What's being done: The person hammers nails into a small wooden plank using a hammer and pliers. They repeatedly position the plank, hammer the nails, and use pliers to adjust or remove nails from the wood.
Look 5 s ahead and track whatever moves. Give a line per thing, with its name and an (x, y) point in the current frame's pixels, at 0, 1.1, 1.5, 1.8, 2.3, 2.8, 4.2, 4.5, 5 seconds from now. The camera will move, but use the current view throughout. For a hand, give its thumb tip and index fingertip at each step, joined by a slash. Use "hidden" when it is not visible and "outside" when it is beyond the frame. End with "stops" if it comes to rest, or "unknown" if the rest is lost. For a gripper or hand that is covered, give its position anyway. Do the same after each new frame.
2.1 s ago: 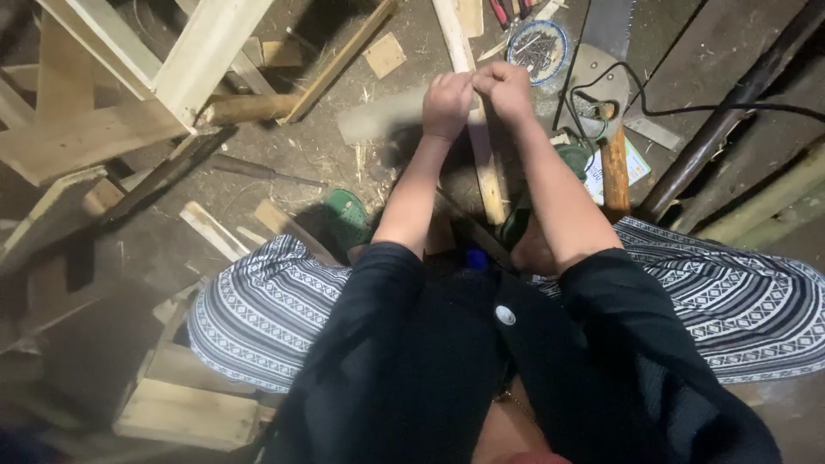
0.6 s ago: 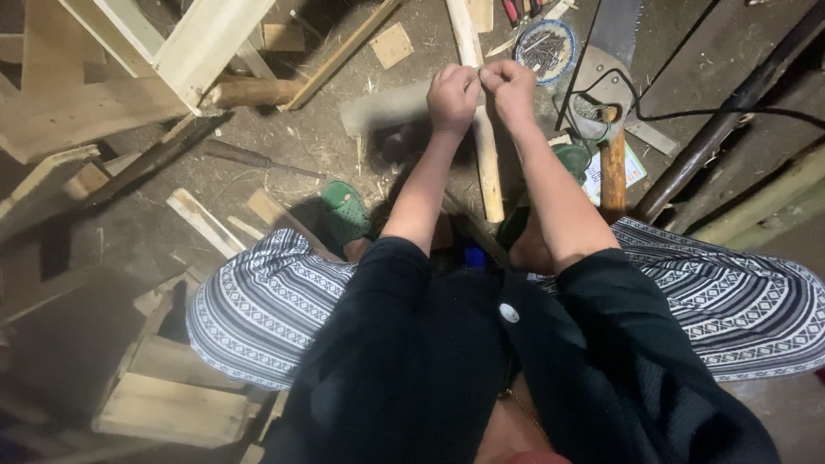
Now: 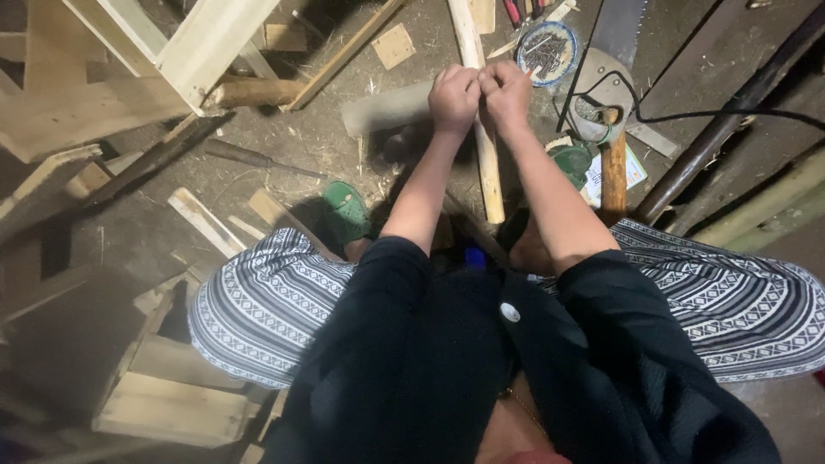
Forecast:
small grey wooden plank: (405, 106) (405, 106) (405, 106) (405, 106) (405, 106) (405, 106) (405, 106) (413, 91) (416, 86)
hammer with wooden handle: (469, 224) (478, 234) (481, 174) (530, 155) (582, 99) (543, 103) (530, 88) (562, 84) (544, 91)
left hand: (477, 81)/(480, 79) (480, 80)/(481, 83) (481, 82)/(483, 84) (482, 76)/(482, 79) (484, 74)/(481, 79) (482, 77)/(483, 76) (477, 81)/(479, 78) (485, 80)/(485, 68) (491, 82)/(480, 56)
right hand: (484, 77)/(484, 82) (437, 197)/(436, 174) (459, 176)/(469, 161) (565, 182)/(567, 170) (616, 142)/(625, 121) (550, 138)/(553, 126) (531, 114)/(546, 120) (557, 118)/(560, 103) (544, 119)/(546, 113)

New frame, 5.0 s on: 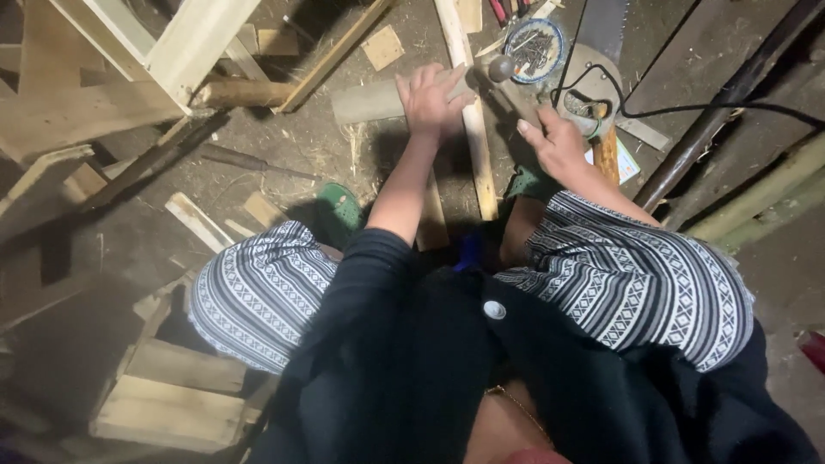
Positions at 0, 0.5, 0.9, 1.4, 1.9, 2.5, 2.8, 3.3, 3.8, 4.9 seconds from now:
small grey wooden plank: (397, 99) (398, 102) (398, 101) (398, 103) (400, 116) (374, 223) (399, 258) (403, 266) (386, 329) (363, 288)
hammer with wooden handle: (518, 98) (512, 88) (519, 84) (530, 91) (536, 151) (544, 184) (551, 214) (577, 327) stops
left hand: (473, 91)/(462, 66) (475, 94)/(460, 69) (475, 98)/(459, 67) (474, 97)/(459, 63) (461, 110)/(455, 61) (471, 179)/(446, 138) (483, 204)/(451, 167) (450, 243)/(402, 203) (323, 274)/(415, 161) (401, 232)/(341, 143)
right hand: (524, 124)/(528, 118) (523, 115)/(526, 104) (525, 115)/(533, 121) (536, 124)/(538, 124) (539, 175)/(541, 182) (740, 259)/(724, 222) outside outside outside outside

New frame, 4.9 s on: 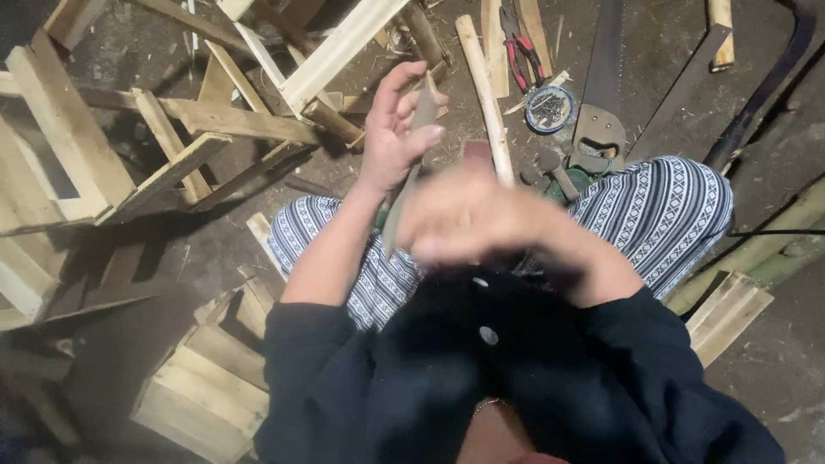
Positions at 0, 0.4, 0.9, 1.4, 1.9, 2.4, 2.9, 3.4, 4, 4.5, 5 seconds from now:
small grey wooden plank: (414, 161) (419, 176) (423, 175) (417, 140) (397, 124) (388, 124) (374, 141) (379, 158) (391, 188) (399, 196) (404, 193)
red-handled pliers: (520, 52) (520, 52) (520, 52) (520, 52) (507, 30) (505, 35) outside (454, 234) (469, 267) (478, 257) (486, 215)
left hand: (441, 137)/(416, 65) (462, 143)/(436, 79) (465, 144)/(441, 84) (424, 105)/(409, 58) (400, 73)/(384, 17) (384, 67)/(388, 29) (334, 63)/(374, 30) (362, 93)/(401, 74) (392, 115)/(448, 121) (406, 128)/(462, 143) (413, 117)/(464, 137)
right hand: (423, 249)/(406, 243) (454, 109)/(444, 106) (460, 102)/(448, 104) unknown

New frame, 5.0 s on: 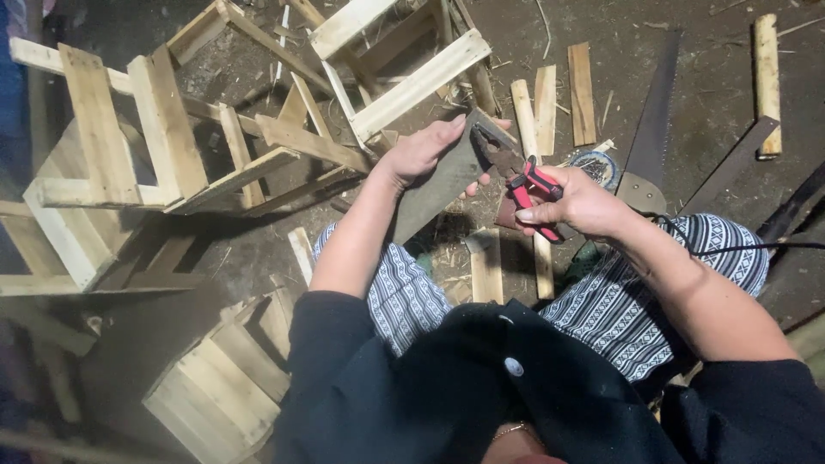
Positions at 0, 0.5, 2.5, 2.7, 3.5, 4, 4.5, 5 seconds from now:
small grey wooden plank: (445, 177) (448, 173) (507, 214) (511, 210) (508, 206) (501, 205) stops
hammer with wooden handle: (602, 239) (602, 239) (602, 239) (602, 239) (602, 239) (593, 222) (588, 232) (591, 219)
red-handled pliers: (518, 177) (520, 172) hidden (637, 174) (624, 174) stops
left hand: (464, 108)/(505, 135) (467, 119)/(508, 114) (513, 188)/(520, 174) (515, 191)/(521, 180) (515, 194)/(516, 182) (523, 216)/(509, 182) (516, 217)/(507, 185) (515, 211)/(510, 181)

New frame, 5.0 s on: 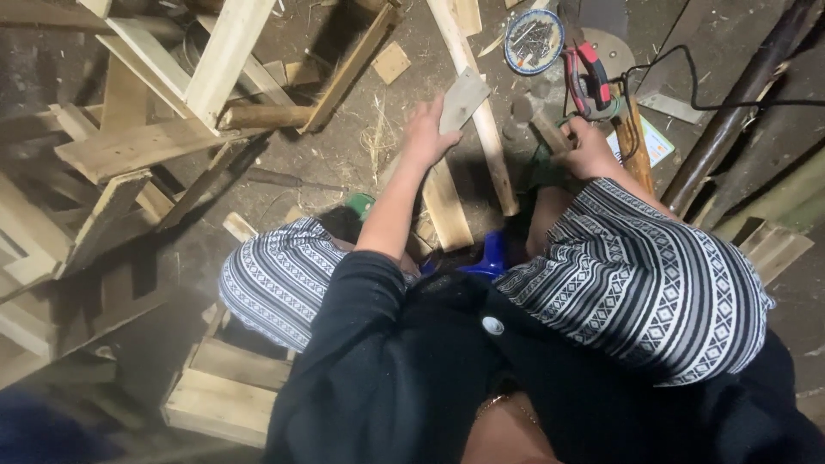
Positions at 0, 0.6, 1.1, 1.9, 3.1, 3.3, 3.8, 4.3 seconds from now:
hammer with wooden handle: (548, 130) (499, 73) (502, 75) (506, 73) (501, 78) (502, 81) (534, 125) (536, 135)
right hand: (551, 160)/(560, 138) (513, 99)/(505, 69) (513, 99)/(515, 69) (519, 97)/(516, 65) (505, 105)/(511, 77) (505, 108)/(513, 81) (538, 149)/(546, 127) (538, 146)/(557, 148)

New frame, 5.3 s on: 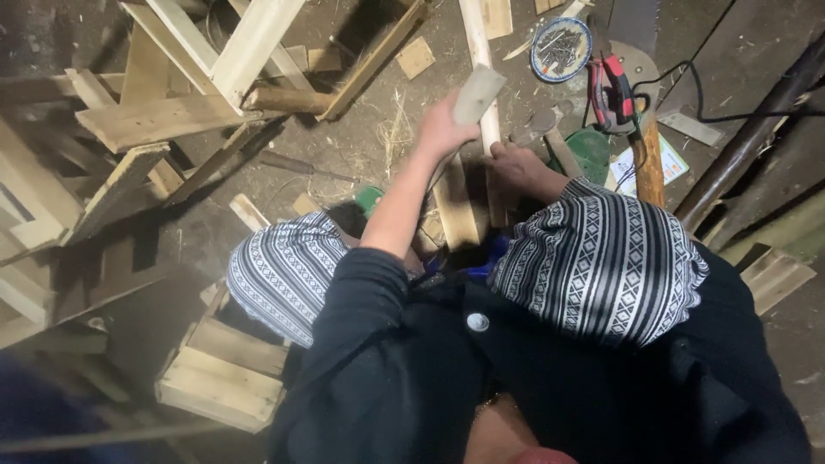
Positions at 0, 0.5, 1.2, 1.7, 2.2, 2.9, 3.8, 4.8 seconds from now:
small grey wooden plank: (454, 122) (448, 122) (442, 121) (439, 123) (438, 129) (439, 127) (439, 121) (445, 121)
hammer with wooden handle: (561, 148) (561, 148) (554, 147) (553, 151) (521, 97) (523, 97) (533, 101) (552, 150)
left hand: (478, 135)/(464, 105) (472, 134)/(465, 83) (463, 131)/(461, 79) (458, 134)/(459, 80) (458, 133)/(456, 83) (458, 126)/(459, 80) (463, 126)/(458, 84) (461, 134)/(452, 82)
right hand: (493, 168)/(489, 160) (498, 173)/(490, 162) (559, 182)/(576, 156) (560, 195)/(566, 180) (528, 131)/(539, 103) (536, 128)/(541, 107) (544, 141)/(552, 115) (562, 168)/(575, 177)

